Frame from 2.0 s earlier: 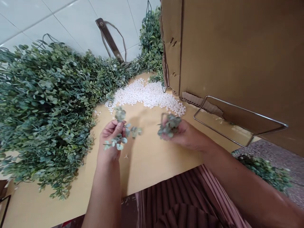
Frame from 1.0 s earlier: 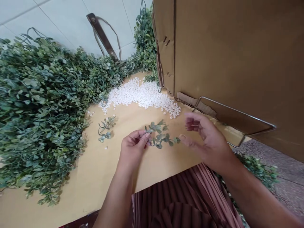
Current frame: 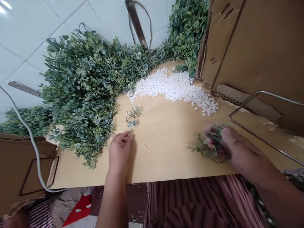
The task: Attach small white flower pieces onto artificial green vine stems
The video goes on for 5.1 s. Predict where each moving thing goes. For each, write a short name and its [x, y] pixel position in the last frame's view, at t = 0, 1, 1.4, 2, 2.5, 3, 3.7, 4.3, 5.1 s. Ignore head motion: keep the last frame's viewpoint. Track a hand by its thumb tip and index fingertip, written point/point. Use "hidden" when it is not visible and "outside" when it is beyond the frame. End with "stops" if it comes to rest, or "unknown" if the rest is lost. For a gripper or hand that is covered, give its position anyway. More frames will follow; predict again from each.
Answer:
green artificial vine sprig: [210, 144] [202, 154] [199, 152] [199, 154] [200, 155] [199, 156] [201, 157] [201, 159] [203, 155]
small white flower piece: [132, 133] [197, 137] [195, 137] [196, 137] hidden hidden hidden hidden [208, 136]
left hand: [132, 135]/[132, 131] [196, 137]/[192, 136] [195, 140]/[192, 135] [195, 140]/[190, 136] [194, 143]/[189, 137] [198, 145]/[192, 141] [201, 146]/[193, 143] [202, 146]/[195, 145] [192, 159]/[194, 156]
right hand: [224, 130]/[208, 135] [195, 144]/[203, 159] [193, 141]/[194, 154] [196, 144]/[206, 157] [196, 144]/[208, 157] [197, 146]/[208, 159] [198, 146]/[204, 158] [198, 148]/[206, 160] [197, 144]/[199, 149]

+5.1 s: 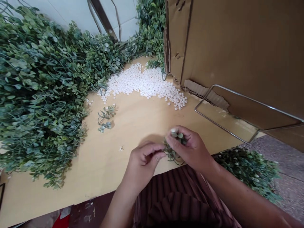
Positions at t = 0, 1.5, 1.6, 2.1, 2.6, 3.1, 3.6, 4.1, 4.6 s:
green artificial vine sprig: [174, 148] [183, 144] stops
small white flower piece: [173, 130] [199, 140] [200, 140] [197, 140] [196, 140] [192, 142] [192, 139] stops
left hand: [165, 154]/[167, 151] [177, 132]/[174, 128] [177, 132]/[174, 128] [176, 135]/[173, 130] [176, 135]/[173, 132] [176, 138]/[173, 136] [171, 134]/[167, 132] [175, 138]/[170, 135] [176, 136]/[172, 134]
right hand: [167, 139]/[170, 143] [178, 136]/[178, 142] [179, 136]/[179, 142] [179, 136]/[180, 142] [179, 137]/[180, 143] [177, 139]/[177, 145] [174, 136]/[171, 139] [176, 138]/[175, 143] [178, 138]/[176, 143]

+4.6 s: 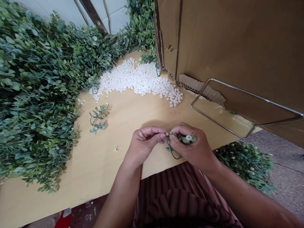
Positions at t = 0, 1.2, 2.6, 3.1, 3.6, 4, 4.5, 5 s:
green artificial vine sprig: [177, 143] [177, 142] [185, 149] [167, 133] [167, 140] [169, 139] [168, 144] [166, 147]
small white flower piece: [189, 137] [190, 141] [210, 138] hidden hidden hidden hidden hidden
left hand: [171, 135]/[167, 133] [174, 135]/[169, 132] [173, 138]/[170, 128] [176, 133]/[172, 131] [159, 102]/[161, 99] [156, 96]/[158, 98] [171, 124]/[167, 119] [167, 134]/[164, 128]
right hand: [173, 136]/[172, 142] [173, 135]/[170, 140] [228, 148]/[193, 148] [168, 126]/[163, 124] [177, 126]/[174, 132] [175, 125]/[179, 137] [170, 130]/[174, 141] [167, 134]/[174, 145]

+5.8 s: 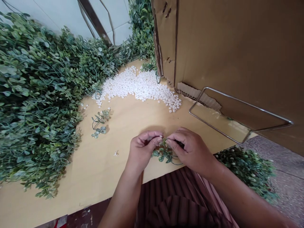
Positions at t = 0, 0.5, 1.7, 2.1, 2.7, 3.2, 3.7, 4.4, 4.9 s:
green artificial vine sprig: [100, 124] [100, 124] [100, 124] [100, 124] [100, 124] [130, 132] [151, 134] [177, 149] [176, 146]
left hand: [166, 138]/[162, 135] [166, 137]/[162, 134] [168, 139]/[165, 136] [170, 140]/[168, 137] [100, 125]/[89, 116] [122, 127]/[116, 124] [151, 132]/[143, 131] [168, 112]/[172, 111] [173, 125]/[171, 122]

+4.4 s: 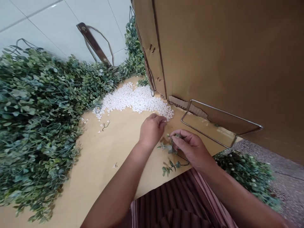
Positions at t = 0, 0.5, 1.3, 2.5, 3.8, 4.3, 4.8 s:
green artificial vine sprig: [172, 157] [171, 154] [168, 157] [167, 156] [167, 156] [178, 159] [168, 152]
left hand: [163, 122]/[166, 121] [166, 134]/[164, 131] [166, 144]/[162, 140] [167, 145]/[163, 142] [157, 141]/[157, 134] [164, 146]/[165, 147] [164, 136]/[171, 136]
right hand: [170, 137]/[169, 139] [167, 138]/[167, 141] [166, 142]/[167, 149] [168, 144]/[171, 151] [168, 142]/[169, 148] [194, 122]/[186, 147] [167, 140]/[165, 138]

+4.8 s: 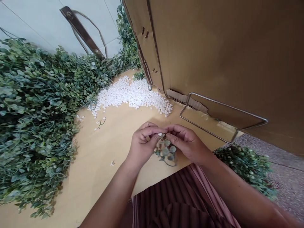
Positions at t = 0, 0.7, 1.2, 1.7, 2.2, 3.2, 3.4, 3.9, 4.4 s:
green artificial vine sprig: [166, 149] [167, 151] [167, 152] [167, 156] stops
left hand: [161, 132]/[168, 132] [150, 109]/[152, 107] [165, 125]/[160, 124] [164, 139]/[162, 136] [164, 138]/[161, 135] [165, 138]/[162, 135] [165, 138]/[162, 135] [166, 140]/[162, 138] [164, 138]/[163, 135]
right hand: [165, 136]/[162, 135] [167, 135]/[165, 140] [166, 136]/[164, 141] [165, 141]/[166, 146] [167, 141]/[169, 147] [168, 142]/[170, 148] [168, 142]/[170, 148] [167, 143]/[170, 149] [166, 140]/[166, 144]

